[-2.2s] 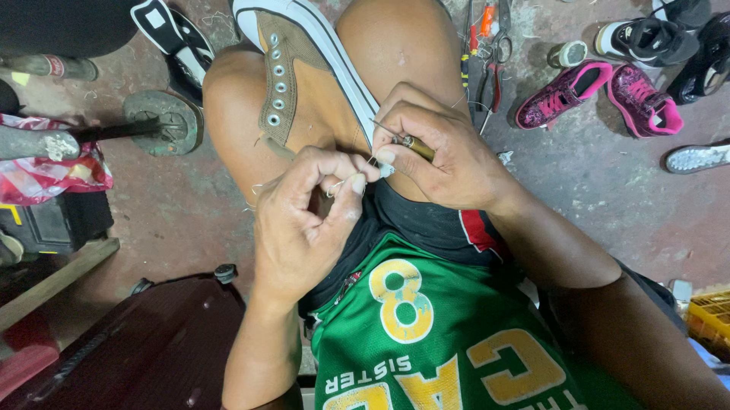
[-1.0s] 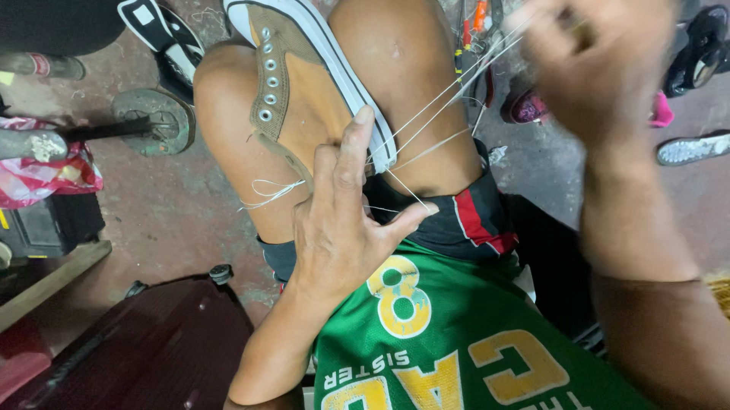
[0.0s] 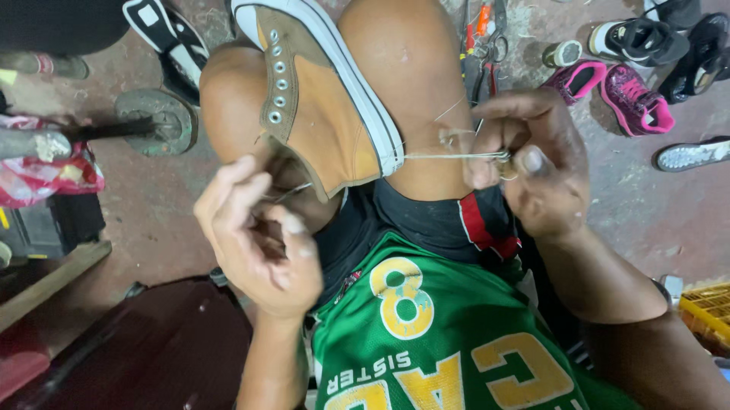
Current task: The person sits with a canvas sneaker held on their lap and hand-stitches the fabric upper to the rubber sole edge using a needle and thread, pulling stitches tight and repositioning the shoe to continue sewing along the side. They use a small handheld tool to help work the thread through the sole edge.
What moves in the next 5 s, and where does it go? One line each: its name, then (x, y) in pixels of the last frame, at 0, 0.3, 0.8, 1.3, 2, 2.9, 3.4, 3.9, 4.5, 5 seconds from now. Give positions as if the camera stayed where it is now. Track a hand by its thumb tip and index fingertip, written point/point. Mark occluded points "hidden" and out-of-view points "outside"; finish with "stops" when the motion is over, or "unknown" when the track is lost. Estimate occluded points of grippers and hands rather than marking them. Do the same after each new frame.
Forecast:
tan canvas high-top sneaker: (322, 100) (316, 107) (313, 98) (319, 103) (325, 99) (301, 76) (318, 92) (321, 95) stops
brass-handled stitching awl: (506, 165) (437, 173) (413, 161) (425, 168) (449, 154) (374, 90) (447, 118) (516, 144) (450, 180) (422, 173)
white sewing thread: (439, 157) (411, 163) (232, 197) (403, 158) (405, 176) (243, 188) (246, 191) (421, 135) (427, 132) (427, 132)
left hand: (297, 205)/(264, 166) (330, 214)/(304, 202) (115, 217)/(120, 261) (320, 173)/(316, 177) (318, 170)/(305, 179) (331, 164)/(339, 158) (322, 167)/(334, 163) (356, 162)/(352, 157) (357, 164)/(350, 169) (357, 165)/(347, 171)
right hand: (503, 160)/(482, 112) (384, 216)/(396, 137) (365, 175)/(378, 127) (379, 190)/(389, 118) (416, 165)/(437, 157) (328, 91)/(361, 103) (381, 63)/(395, 94) (484, 133)/(465, 107) (421, 163)/(399, 147) (425, 172)/(395, 145)

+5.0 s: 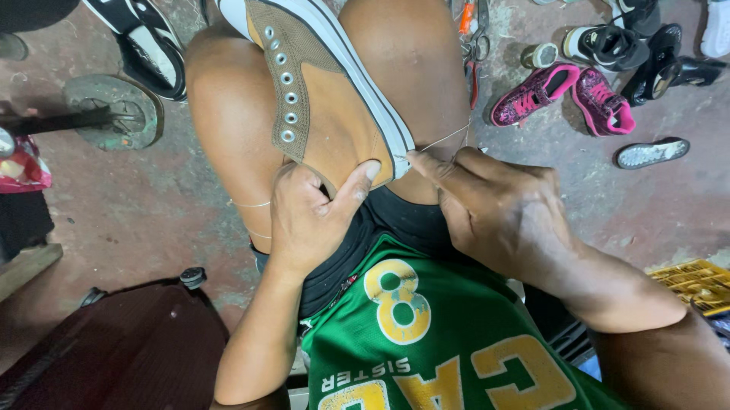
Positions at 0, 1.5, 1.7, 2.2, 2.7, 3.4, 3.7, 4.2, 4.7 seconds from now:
tan canvas high-top sneaker: (328, 100) (344, 102) (343, 100) (332, 99) (334, 94) (340, 101) (337, 103) (337, 96) (341, 98)
brass-handled stitching awl: (445, 182) (476, 143) (475, 142) (459, 151) (432, 164) (427, 155) (425, 151) (518, 135) (503, 161)
white sewing thread: (443, 139) (315, 192) (332, 202) (447, 192) (439, 182) (423, 196) (429, 187) (444, 139) (438, 146)
left hand: (371, 171)/(357, 177) (308, 235)/(257, 205) (308, 231)/(290, 229) (317, 170)/(320, 169) (332, 172)/(323, 193) (342, 178)/(334, 188) (336, 180)/(333, 190) (307, 180)/(296, 169) (439, 162)/(440, 144)
right hand: (447, 181)/(418, 153) (448, 150)/(438, 135) (451, 149)/(441, 139) (436, 159)/(427, 145) (432, 162)/(426, 151) (454, 176)/(439, 163) (416, 166)/(451, 146) (486, 134)/(514, 126) (459, 158)/(501, 154)

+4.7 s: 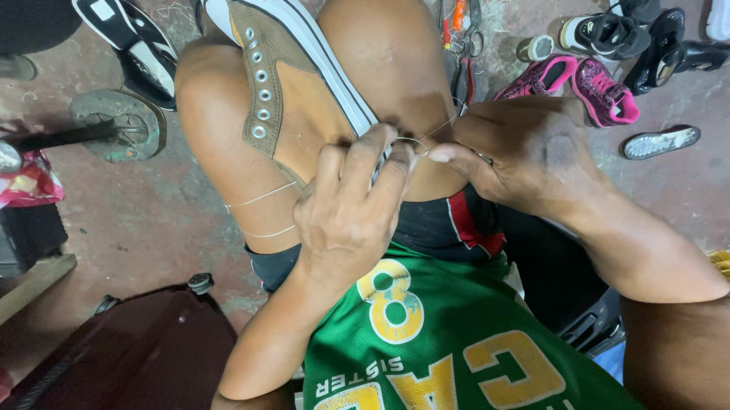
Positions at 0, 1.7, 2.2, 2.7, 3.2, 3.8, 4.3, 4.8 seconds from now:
brass-handled stitching awl: (477, 156) hidden hidden (401, 161) (397, 157) (426, 140) (440, 139) (381, 117)
white sewing thread: (413, 143) (392, 191) (406, 172) (394, 161) (258, 189) (413, 132) (404, 144) (371, 169)
left hand: (409, 159)/(406, 141) (414, 199)/(346, 92) (349, 207)/(290, 155) (270, 208)/(244, 247) (205, 218)/(211, 212) (309, 180)/(300, 185) (311, 186)/(304, 179) (320, 184)/(313, 175)
right hand: (433, 154)/(475, 149) (610, 38)/outside (416, 154)/(397, 115) (349, 188)/(362, 124) (354, 187)/(361, 123) (385, 185)/(399, 103) (437, 126)/(440, 139) (337, 118)/(367, 127)

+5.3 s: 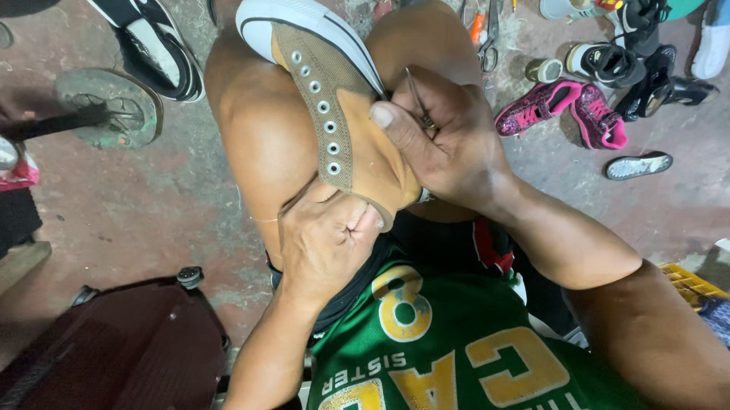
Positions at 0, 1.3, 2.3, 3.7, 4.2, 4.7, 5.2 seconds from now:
tan canvas high-top sneaker: (349, 123) (379, 157) (402, 175) (386, 160) (382, 158) (381, 162) (385, 167)
brass-handled stitching awl: (427, 121) (541, 163) (613, 184) (513, 242) (497, 246) (473, 240) (438, 207)
white sewing thread: (265, 220) (487, 193) stops
left hand: (373, 207)/(365, 210) (395, 230)/(361, 258) (371, 254)/(341, 246) (389, 230)/(366, 256) (403, 220)/(371, 255) (405, 225)/(363, 259) (415, 227)/(394, 238)
right hand: (380, 113)/(416, 130) (544, 159)/(530, 157) (636, 151)/(601, 164) (485, 232)/(465, 214) (474, 230)/(454, 212) (479, 238)/(451, 213) (476, 238)/(454, 211)

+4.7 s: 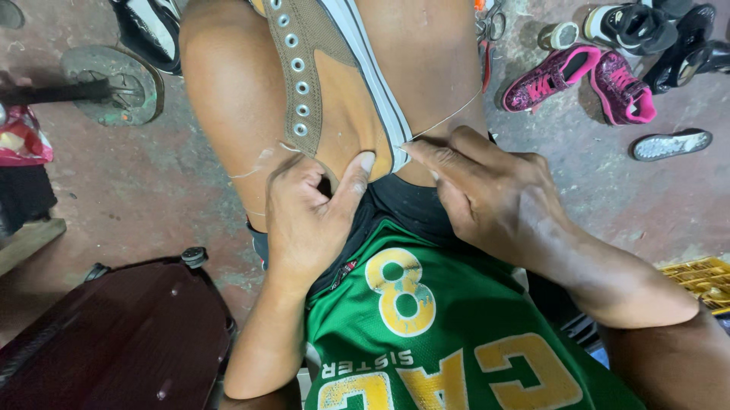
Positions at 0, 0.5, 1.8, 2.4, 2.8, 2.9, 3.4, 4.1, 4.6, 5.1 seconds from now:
tan canvas high-top sneaker: (335, 87) (336, 87) (341, 88) (372, 86) (354, 92) (353, 90) (353, 96) (354, 98) (357, 87) (360, 86)
brass-handled stitching awl: (439, 174) (402, 139) (453, 138) (486, 134) (471, 145) (436, 142) (446, 140) (460, 137) (517, 142) (477, 140)
white sewing thread: (447, 117) (447, 117) (447, 117) (337, 218) (252, 188) (251, 186) (254, 185) (437, 140) (446, 146) (433, 167)
left hand: (366, 161)/(321, 200) (371, 156)/(351, 173) (248, 70)/(205, 42) (274, 247)/(274, 248) (343, 158)/(339, 161) (349, 159)/(341, 164) (350, 162)/(350, 115) (340, 171)/(345, 154) (404, 190)/(383, 179) (428, 165)/(431, 150)
right hand: (449, 174)/(412, 142) (444, 174)/(418, 142) (454, 147)/(441, 135) (462, 138)/(457, 137) (453, 145)/(446, 135) (446, 148)/(444, 140) (453, 152)/(438, 144) (435, 153)/(498, 141) (478, 143)/(526, 134) (456, 189)/(475, 150)

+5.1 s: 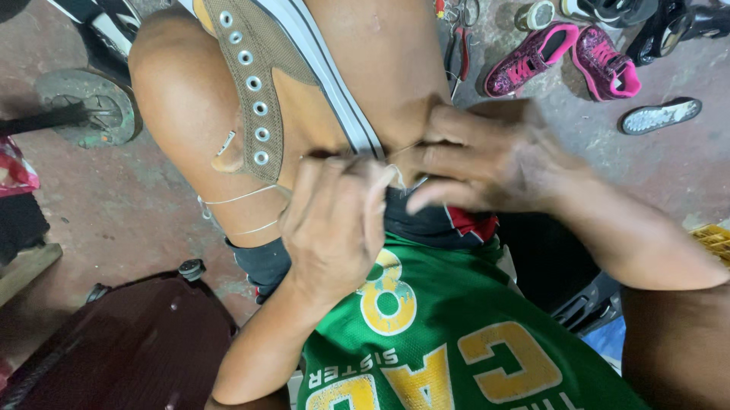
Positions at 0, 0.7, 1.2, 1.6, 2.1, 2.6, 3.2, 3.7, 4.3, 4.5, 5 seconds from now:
tan canvas high-top sneaker: (301, 105) (297, 106) (295, 100) (299, 109) (304, 105) (296, 117) (307, 108) (310, 110) (305, 116) (298, 108) (278, 82)
brass-handled stitching awl: (433, 145) hidden hidden hidden (408, 173) (392, 170) (449, 167) (456, 160) (390, 125) (373, 116) (348, 67)
white sewing thread: (396, 173) (374, 211) (388, 190) (395, 200) (387, 172) (226, 212) (407, 174) (394, 179) (373, 191) (199, 209) (180, 192)
left hand: (380, 177)/(379, 164) (405, 203)/(361, 120) (415, 200)/(342, 102) (367, 213)/(331, 167) (289, 198)/(257, 226) (151, 219)/(147, 232) (302, 186)/(288, 208) (299, 187)/(287, 198) (318, 187)/(316, 189) (317, 184)/(310, 198) (307, 171)/(304, 186)
right hand: (418, 195)/(433, 155) (393, 178)/(396, 168) unknown

